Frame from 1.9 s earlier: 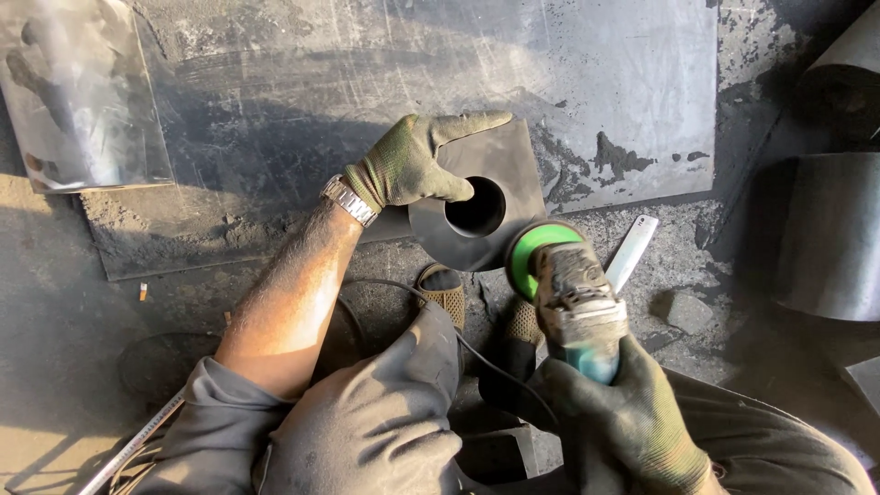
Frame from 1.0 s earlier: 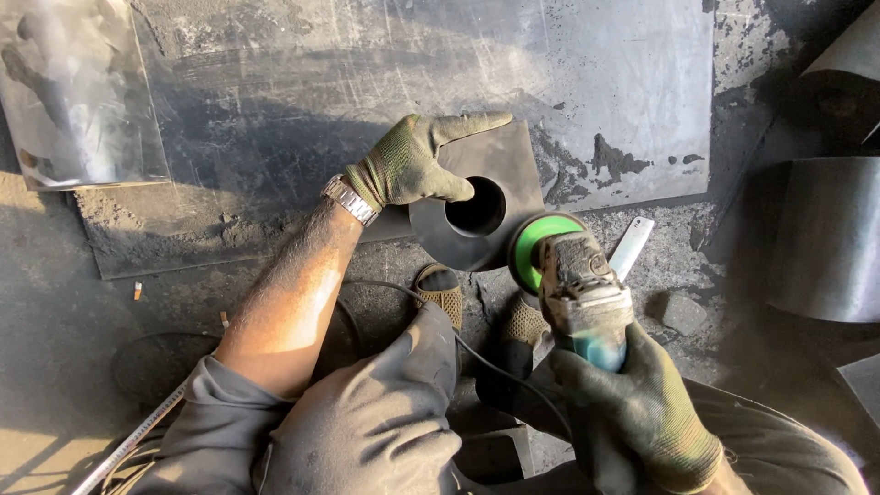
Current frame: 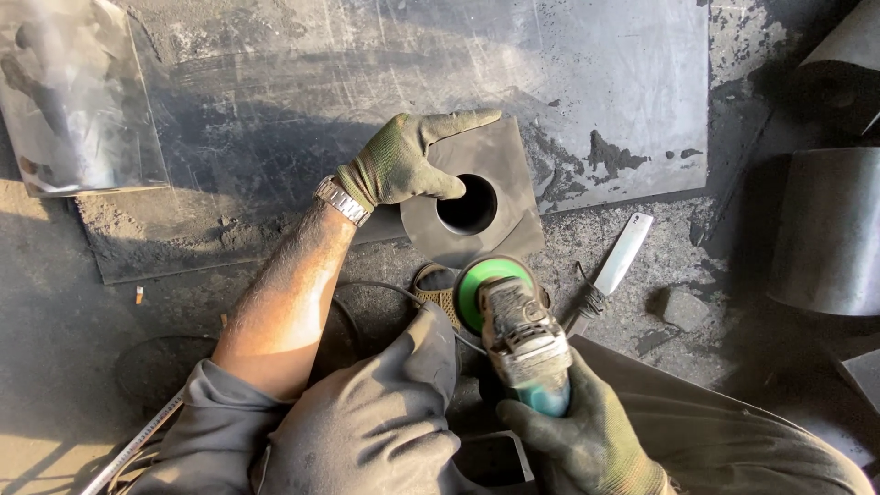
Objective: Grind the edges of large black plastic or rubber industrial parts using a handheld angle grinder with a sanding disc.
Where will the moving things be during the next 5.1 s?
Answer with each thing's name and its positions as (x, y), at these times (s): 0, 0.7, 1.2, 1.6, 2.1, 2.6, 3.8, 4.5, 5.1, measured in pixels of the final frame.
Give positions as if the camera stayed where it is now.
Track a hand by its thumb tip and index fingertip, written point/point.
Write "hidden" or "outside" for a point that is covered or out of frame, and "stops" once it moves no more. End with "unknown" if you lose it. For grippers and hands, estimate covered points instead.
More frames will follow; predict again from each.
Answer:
teal angle grinder with green disc: (528, 351) (636, 309) (609, 288) (607, 305) (577, 312) (586, 312) (580, 305) (603, 273) (590, 265)
left hand: (456, 194)/(488, 120) (418, 164)/(414, 153) (592, 407)/(582, 344) (603, 423)/(590, 367) (594, 438)/(577, 369) (599, 427)/(582, 377) (603, 422)/(587, 373) (602, 392)/(589, 342) (600, 393)/(582, 338)
right hand: (514, 411)/(526, 332) (605, 370)/(613, 342) (588, 344)/(595, 316) (586, 360)/(594, 328) (564, 374)/(574, 331) (570, 377)/(576, 333) (565, 370)/(578, 328) (584, 333)/(590, 304) (572, 333)/(577, 302)

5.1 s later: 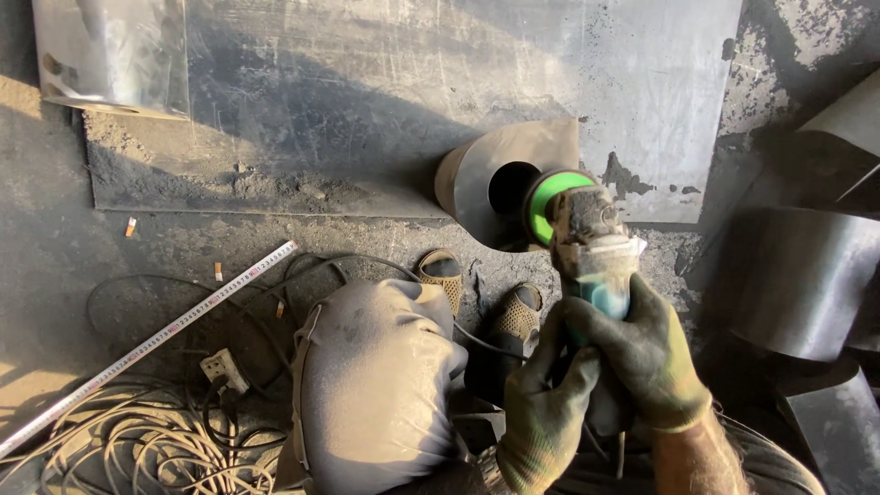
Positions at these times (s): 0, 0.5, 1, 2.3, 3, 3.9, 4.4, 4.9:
teal angle grinder with green disc: (598, 252) (615, 247) (628, 304) (616, 293) (583, 286) (620, 312) (605, 283) (610, 273)
left hand: (595, 363)/(578, 318) (603, 353)/(582, 305) (615, 405)/(586, 348) (604, 390)/(590, 345) (598, 388)/(575, 341) (514, 123)/(507, 85) (539, 131)/(527, 99) (540, 131)/(529, 102)
right hand: (576, 309)/(580, 285) (592, 298)/(594, 278) (605, 355)/(608, 328) (587, 342)/(595, 317) (568, 342)/(575, 306) (594, 359)/(598, 330) (577, 333)/(579, 306) (580, 322)/(587, 299)

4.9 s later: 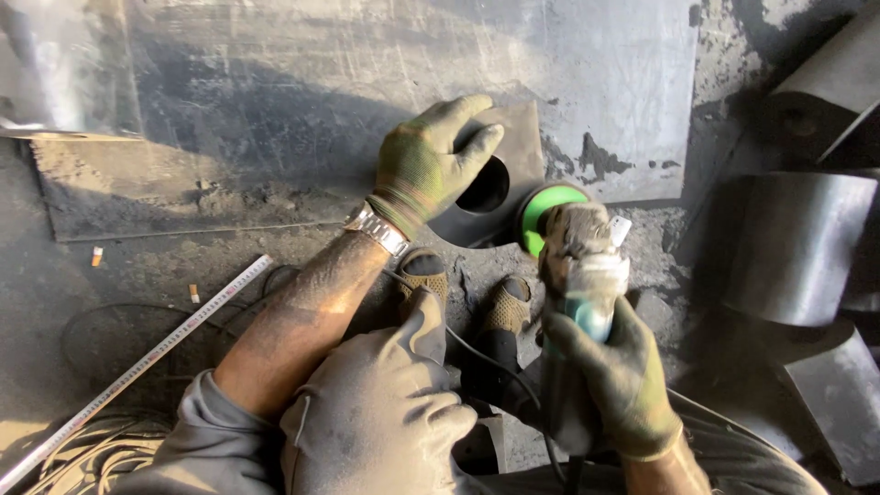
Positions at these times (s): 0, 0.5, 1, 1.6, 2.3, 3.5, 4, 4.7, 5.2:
teal angle grinder with green disc: (584, 271) (628, 326) (579, 317) (616, 304) (541, 304) (595, 321) (593, 320) (544, 289) (596, 320)
black rounded block with bore hole: (481, 183) (485, 174) (470, 179) (492, 184) (504, 179) (511, 186) stops
left hand: (501, 131)/(487, 101) (505, 136)/(487, 87) (499, 160)/(511, 125) (486, 134)/(497, 109) (493, 123)/(509, 99) (492, 121)/(514, 103) (498, 121)/(517, 103) (496, 121)/(515, 103) (488, 122)/(510, 105)
right hand: (558, 325)/(565, 299) (597, 379)/(608, 343) (560, 364)/(593, 318) (589, 367)/(606, 325) (537, 374)/(547, 327) (574, 385)/(591, 327) (571, 383)/(587, 332) (542, 362)/(554, 318) (581, 388)/(599, 335)

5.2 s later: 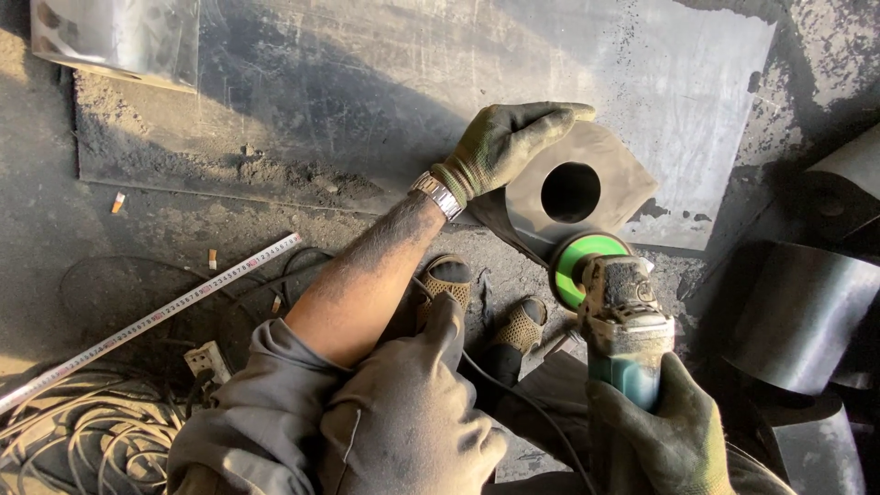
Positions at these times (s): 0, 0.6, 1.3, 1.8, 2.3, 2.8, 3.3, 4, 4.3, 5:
teal angle grinder with green disc: (627, 331) (656, 340) (601, 326) (606, 335) (618, 331) (628, 326) (631, 320) (699, 340) (675, 299) (665, 306)
left hand: (566, 124)/(586, 113) (538, 131)/(560, 121) (556, 143)/(577, 113) (555, 145)/(577, 116) (555, 143)/(577, 116) (558, 143)/(578, 116) (555, 142)/(577, 114) (550, 141)/(573, 117) (543, 139)/(566, 116) (543, 132)/(569, 114)
right hand: (605, 392)/(625, 347) (626, 397)/(646, 353) (576, 389)/(598, 340) (581, 391)/(600, 347) (592, 392)/(609, 348) (598, 387)/(614, 347) (597, 378)/(611, 340) (663, 390)/(679, 353) (640, 356)/(656, 320) (622, 373)/(634, 330)

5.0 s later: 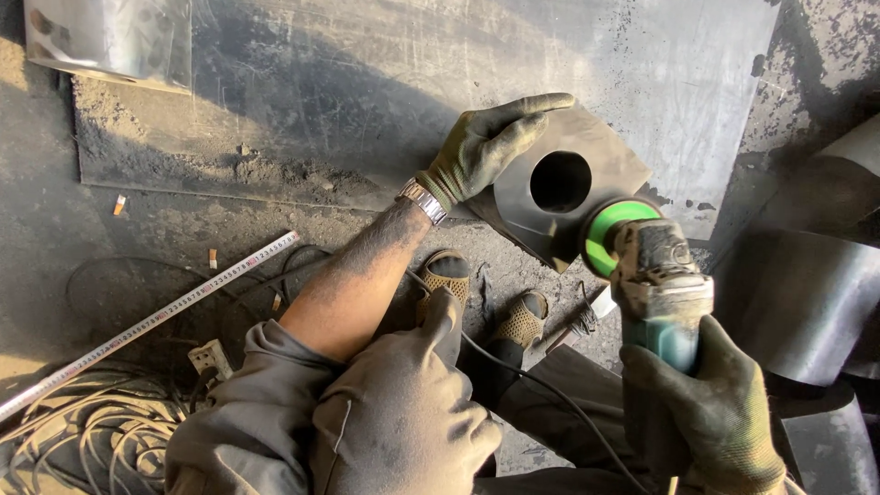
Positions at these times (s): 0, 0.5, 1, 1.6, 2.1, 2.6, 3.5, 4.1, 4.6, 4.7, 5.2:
teal angle grinder with green disc: (661, 292) (642, 296) (640, 311) (614, 294) (608, 293) (651, 335) (634, 338) (612, 333) (633, 339) (632, 331) (643, 329)
black rounded block with bore hole: (560, 182) (562, 183) (568, 187) (569, 184) (570, 184) (571, 189) stops
left hand: (535, 119)/(561, 101) (532, 122)/(558, 101) (535, 127)/(560, 104) (536, 124)/(561, 104) (539, 125)/(563, 103) (538, 130)/(562, 106) (433, 207)/(441, 206) (470, 287)/(469, 279) stops
right hand: (618, 359)/(630, 317) (610, 359)/(623, 320) (614, 371)/(628, 327) (595, 356)/(612, 322) (593, 357)/(611, 322) (627, 396)/(649, 351) (607, 401)/(631, 359) (584, 391)/(605, 350) (604, 396)/(624, 351) (607, 392)/(628, 347) (612, 393)/(637, 347)

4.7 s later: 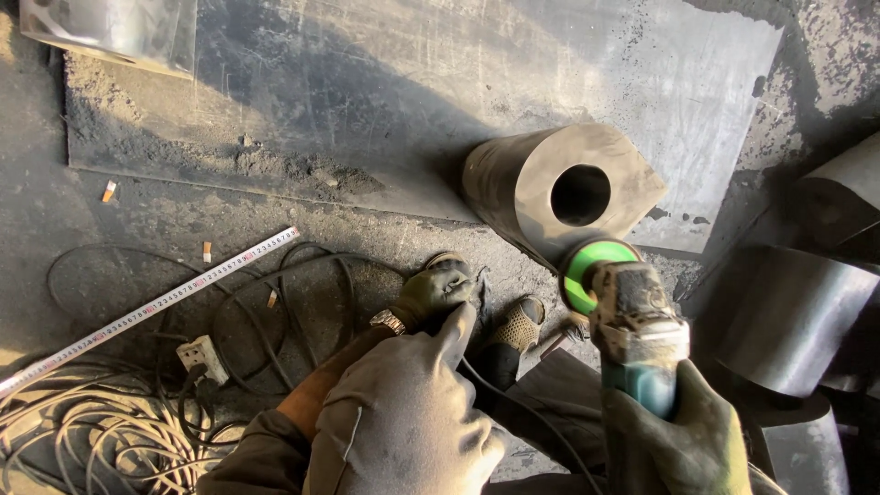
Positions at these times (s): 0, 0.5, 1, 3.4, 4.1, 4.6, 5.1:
teal angle grinder with green disc: (639, 337) (648, 335) (662, 353) (642, 388) (634, 382) (626, 376) (797, 415)
right hand: (613, 396)/(634, 352) (618, 396)/(641, 352) (636, 412)/(653, 368) (621, 445)/(634, 406) (619, 451)/(635, 404) (610, 437)/(623, 399) (767, 452)/(761, 428)

